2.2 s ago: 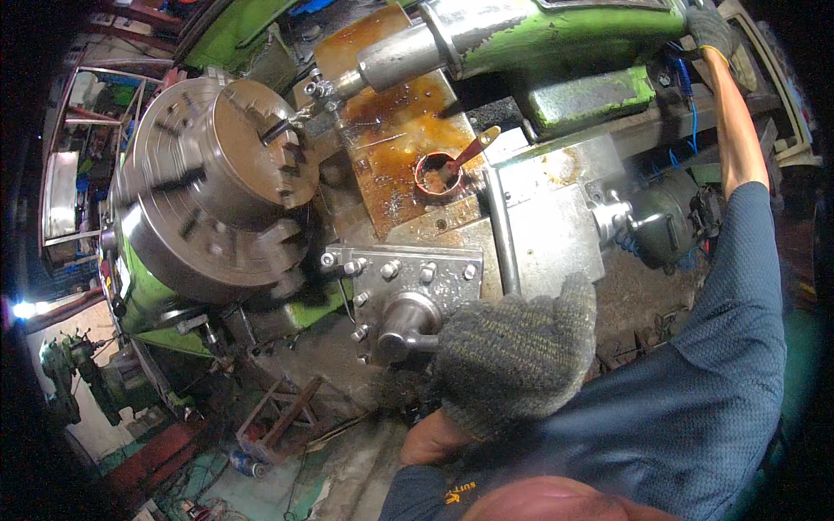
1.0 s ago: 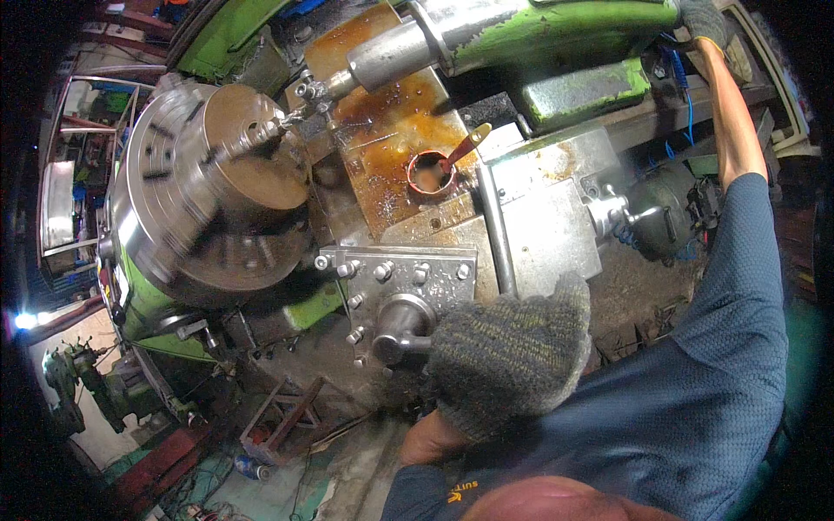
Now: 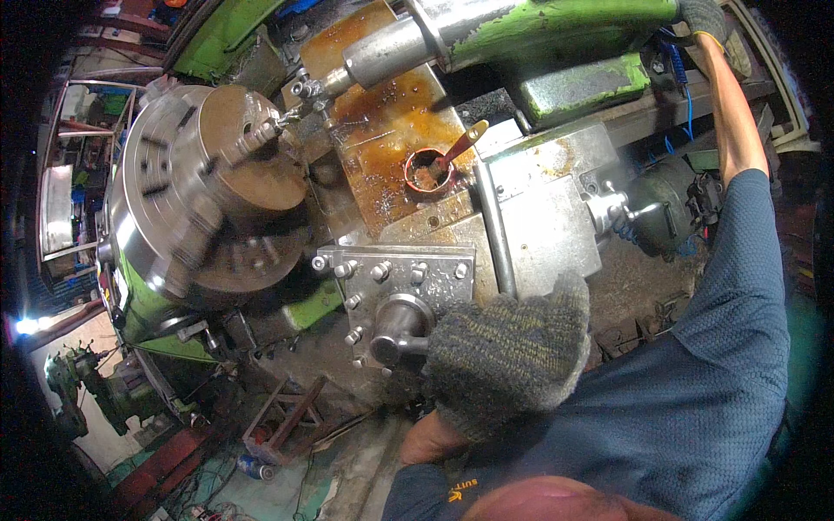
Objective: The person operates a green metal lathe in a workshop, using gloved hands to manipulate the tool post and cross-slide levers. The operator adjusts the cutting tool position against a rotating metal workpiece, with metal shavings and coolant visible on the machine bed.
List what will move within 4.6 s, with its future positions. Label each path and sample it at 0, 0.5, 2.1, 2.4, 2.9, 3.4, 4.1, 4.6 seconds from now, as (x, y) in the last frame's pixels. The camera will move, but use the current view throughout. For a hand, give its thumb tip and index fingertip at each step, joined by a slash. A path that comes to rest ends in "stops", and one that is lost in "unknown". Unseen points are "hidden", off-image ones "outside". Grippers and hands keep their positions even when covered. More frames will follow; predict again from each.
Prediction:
green lathe tailstock: (547, 22) (549, 24) (579, 3) stops
blue air blow gun: (676, 61) (676, 61) (751, 125) (559, 77) (448, 65) (371, 80) (346, 88) (713, 136)
left hand: (559, 332)/(562, 273) (547, 331)/(555, 284) (513, 300)/(520, 275) (512, 255)/(506, 263) (525, 232)/(518, 242) (514, 234)/(507, 244) (478, 263)/(471, 257) (456, 285)/(450, 268)
right hand: outside outside (700, 113)/(697, 102) (559, 96)/(541, 59) (473, 77)/(444, 38) (407, 101)/(376, 64) (379, 96)/(374, 84) (689, 149)/(687, 136)

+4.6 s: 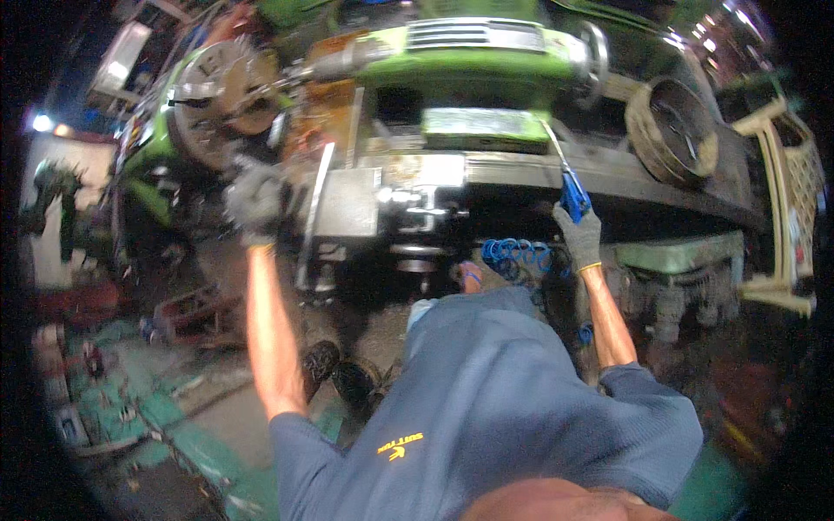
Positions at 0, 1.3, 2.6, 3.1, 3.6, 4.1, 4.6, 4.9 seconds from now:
green lathe tailstock: (472, 63) (472, 63) (472, 63) (472, 63) (561, 93) (611, 93) (562, 98) (516, 84)
blue air blow gun: (573, 193) (588, 125) stops
thin metal lever with black knob: (272, 235) (272, 235) (272, 235) (272, 235) (272, 235) (281, 228) (255, 215) (251, 215)
left hand: (276, 178)/(280, 172) (303, 172)/(301, 170) (304, 184)/(303, 185) (318, 200)/(316, 178) (263, 246)/(263, 241) (291, 258)/(292, 261) (254, 221)/(254, 220) (244, 206)/(240, 187)
right hand: (556, 205)/(567, 198) (331, 119)/(341, 112) (330, 112)/(334, 107) (464, 126)/(471, 116) (615, 132)/(617, 131) (632, 137)/(623, 132) (626, 147)/(622, 147) (589, 134)/(585, 133)

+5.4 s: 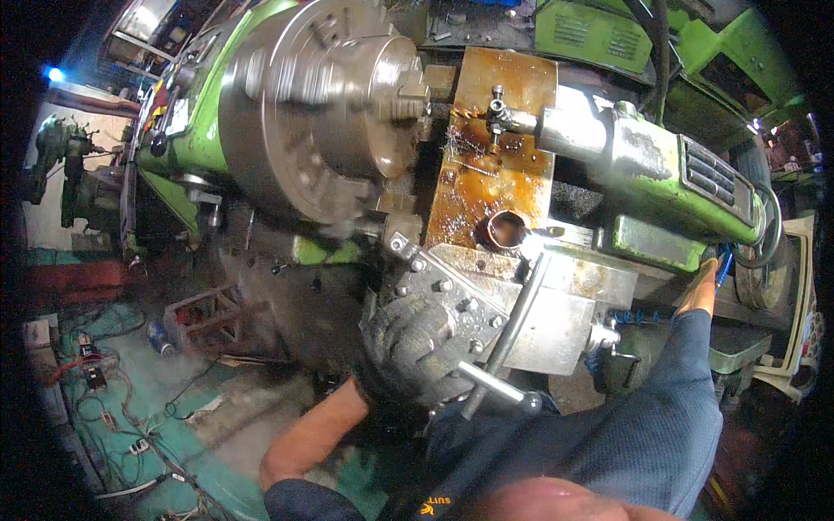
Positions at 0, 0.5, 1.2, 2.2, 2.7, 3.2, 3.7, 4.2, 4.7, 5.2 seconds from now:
green lathe tailstock: (675, 185) (672, 181) (671, 179) (671, 179) (664, 168) (679, 183) stops
left hand: (453, 379)/(459, 348) (464, 379)/(467, 347) (470, 379)/(468, 345) (470, 377)/(471, 342) (466, 369)/(462, 328) (477, 347)/(475, 315) (476, 348)/(475, 313) (449, 364)/(460, 327) (176, 108)/(176, 99) (196, 94)/(200, 91)
right hand: (705, 259)/(698, 253) (706, 263)/(698, 256) (711, 262)/(702, 256) (710, 257)/(697, 252) (699, 233)/(689, 232) (643, 325)/(657, 309) (556, 313)/(581, 296) (566, 311)/(586, 295) (580, 310)/(594, 294) (587, 314)/(600, 302)

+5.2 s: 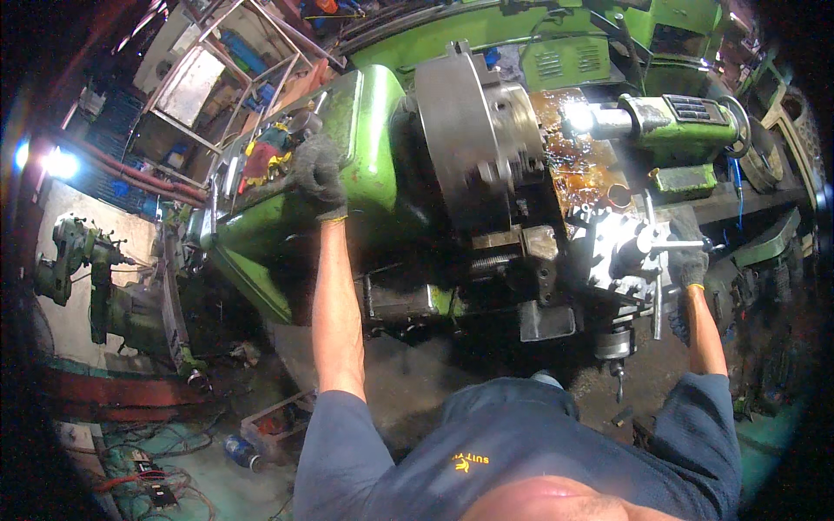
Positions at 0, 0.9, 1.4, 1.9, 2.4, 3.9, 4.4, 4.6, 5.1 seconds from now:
left hand: (328, 144)/(327, 143) (326, 148)/(330, 154) stops

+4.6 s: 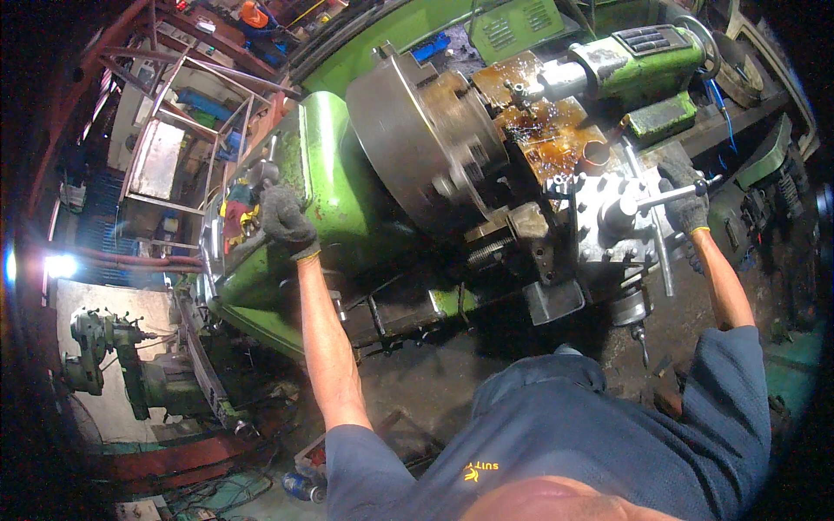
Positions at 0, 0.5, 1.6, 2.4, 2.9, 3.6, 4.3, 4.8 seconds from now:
left hand: (286, 198)/(295, 203) (287, 197)/(295, 199) (287, 195)/(293, 205) (287, 195)/(292, 198) (293, 190)/(298, 197) (300, 185)/(302, 189) (303, 181)/(303, 188) (306, 177)/(305, 184)

